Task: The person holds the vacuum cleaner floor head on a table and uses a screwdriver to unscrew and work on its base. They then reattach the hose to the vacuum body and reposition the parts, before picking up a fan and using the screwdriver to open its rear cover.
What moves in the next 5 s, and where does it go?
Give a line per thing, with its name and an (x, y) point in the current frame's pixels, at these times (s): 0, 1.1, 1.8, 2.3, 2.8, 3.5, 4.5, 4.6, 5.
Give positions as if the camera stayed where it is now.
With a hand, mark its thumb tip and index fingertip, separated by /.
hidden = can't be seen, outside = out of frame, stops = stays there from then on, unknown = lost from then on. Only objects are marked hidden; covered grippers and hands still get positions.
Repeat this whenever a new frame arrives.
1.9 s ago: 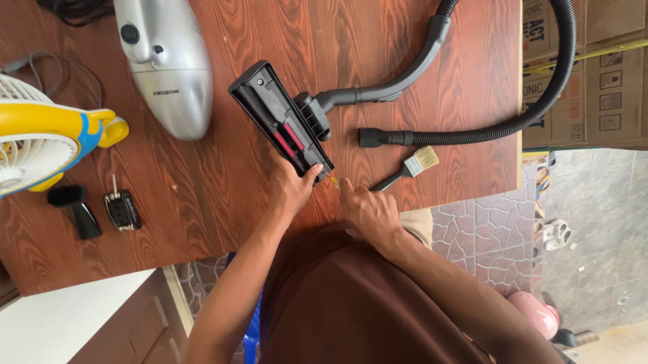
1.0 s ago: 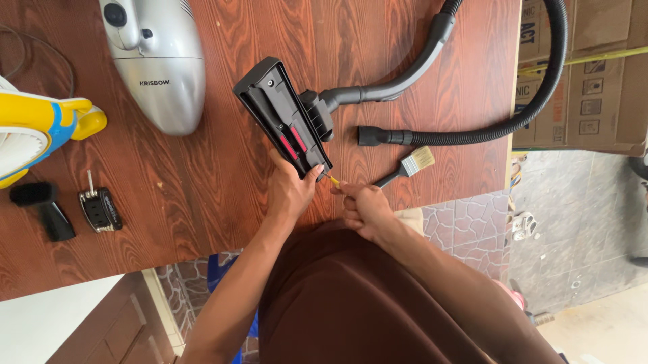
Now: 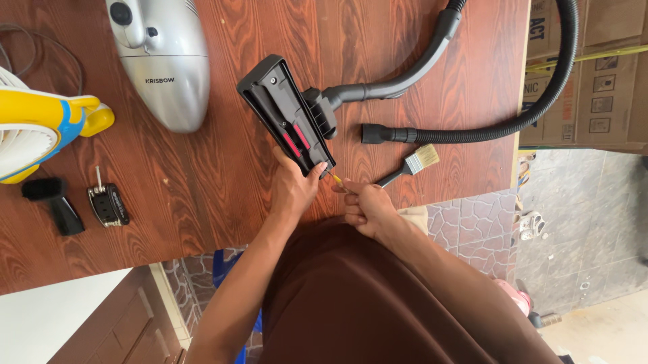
right hand: (343, 183)/(337, 191) (347, 183)/(339, 187) (352, 189)/(355, 183) (343, 178)/(332, 186) (358, 194)/(348, 168) (341, 181)/(335, 185) (340, 181)/(344, 181) (349, 178)/(345, 185) (346, 182)/(351, 173)

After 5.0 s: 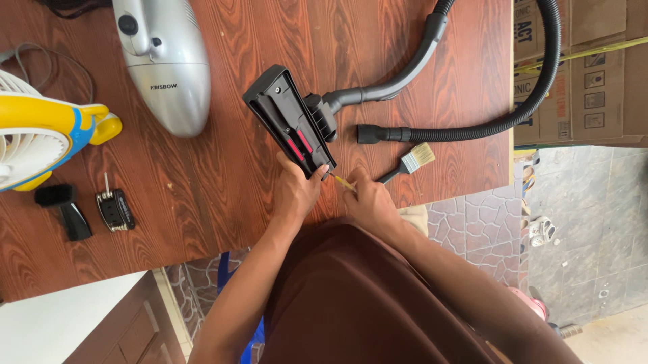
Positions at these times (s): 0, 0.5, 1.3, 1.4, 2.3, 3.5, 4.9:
black vacuum floor head: (292, 121) (292, 126) (291, 117) (292, 118) (295, 123) (299, 143) (296, 128)
small yellow screwdriver: (343, 182) (339, 180) (338, 176) (337, 175) (341, 182) (341, 196) (335, 182)
left hand: (325, 166)/(292, 157) (326, 169)/(292, 159) (325, 161)/(291, 152) (325, 162)/(292, 153) (329, 168)/(297, 159) (330, 181)/(300, 174) (328, 172)/(297, 165)
right hand: (346, 185)/(350, 177) (339, 182)/(347, 183) (352, 190)/(354, 177) (350, 188)/(353, 183) (342, 184)/(348, 184) (348, 203)/(339, 206) (349, 203)/(341, 177)

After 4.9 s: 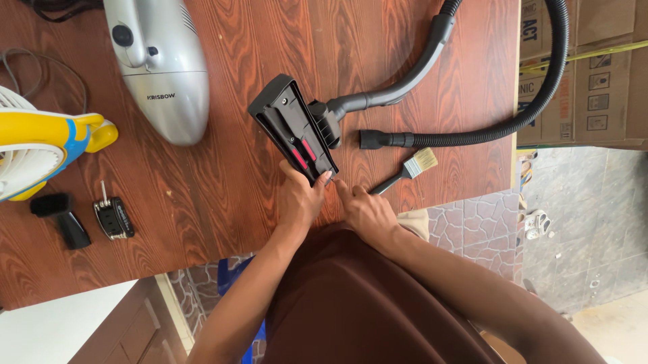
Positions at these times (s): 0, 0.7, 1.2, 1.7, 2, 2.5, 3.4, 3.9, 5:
right hand: (349, 204)/(341, 178) (348, 191)/(342, 190) (353, 198)/(349, 176) (340, 189)/(341, 184) (341, 180)/(330, 183) (351, 191)/(343, 172) (344, 184)/(337, 186) (349, 201)/(343, 180) (348, 196)/(340, 170)

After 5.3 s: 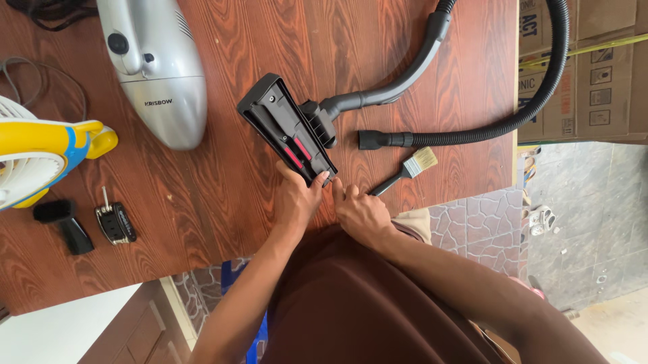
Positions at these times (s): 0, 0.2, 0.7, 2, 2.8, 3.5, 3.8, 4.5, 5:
small yellow screwdriver: (332, 182) (334, 187) (340, 189) (357, 182) (356, 188) (346, 192) (334, 178) stops
left hand: (326, 171)/(292, 165) (327, 177)/(295, 171) (327, 177)/(294, 168) (319, 163)/(290, 142) (319, 163)/(288, 139) (321, 168)/(291, 147) (320, 166)/(288, 146) (321, 167)/(285, 142) (324, 172)/(288, 154)
right hand: (346, 203)/(342, 179) (345, 203)/(342, 184) (343, 183)/(328, 190) (364, 190)/(365, 181) (359, 196)/(362, 187) (351, 201)/(344, 183) (345, 191)/(337, 174) (345, 194)/(337, 176) (348, 208)/(339, 179)

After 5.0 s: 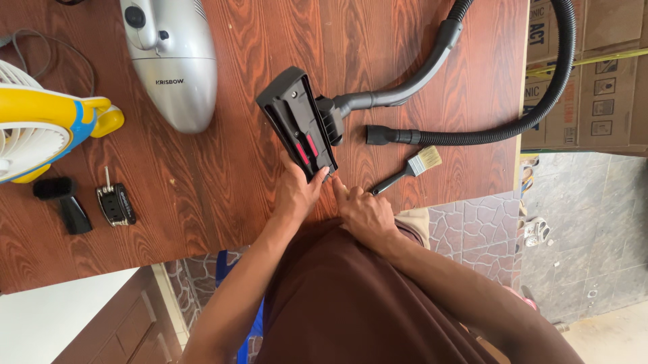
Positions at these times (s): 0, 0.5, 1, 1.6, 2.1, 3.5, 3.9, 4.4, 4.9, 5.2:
black vacuum floor head: (299, 122) (307, 137) (299, 129) (287, 133) (283, 128) (284, 122) (283, 119) (289, 129) (294, 124) (293, 122)
left hand: (326, 168)/(292, 148) (326, 174)/(299, 164) (325, 168)/(295, 153) (322, 172)/(287, 158) (319, 170)/(289, 158) (320, 161)/(285, 143) (319, 161)/(287, 145) (321, 170)/(291, 155) (324, 164)/(293, 151) (325, 161)/(291, 146)
right hand: (349, 206)/(341, 176) (344, 185)/(336, 183) (347, 199)/(341, 173) (337, 195)/(336, 185) (335, 192)/(340, 195) (333, 185)/(332, 172) (341, 193)/(339, 172) (332, 187)/(332, 185) (336, 185)/(333, 180) (344, 190)/(342, 174)

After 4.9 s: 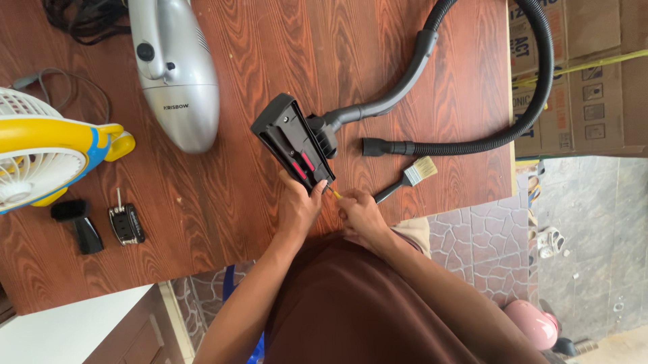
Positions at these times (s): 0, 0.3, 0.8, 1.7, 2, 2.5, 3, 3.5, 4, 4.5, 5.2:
left hand: (324, 180)/(294, 168) (325, 177)/(292, 163) (324, 182)/(290, 170) (325, 177)/(292, 165) (324, 180)/(293, 171) (323, 186)/(287, 174) (322, 178)/(291, 165) (324, 179)/(292, 166) (325, 181)/(291, 167) (321, 172)/(286, 156) (320, 176)/(291, 165)
right hand: (337, 199)/(335, 195) (345, 204)/(343, 189) (334, 196)/(335, 199) (347, 200)/(337, 181) (345, 210)/(341, 190) (336, 201)/(335, 195) (331, 190)/(337, 188) (342, 207)/(337, 184) (335, 193)/(341, 194) (342, 199)/(345, 190) (338, 199)/(341, 194)

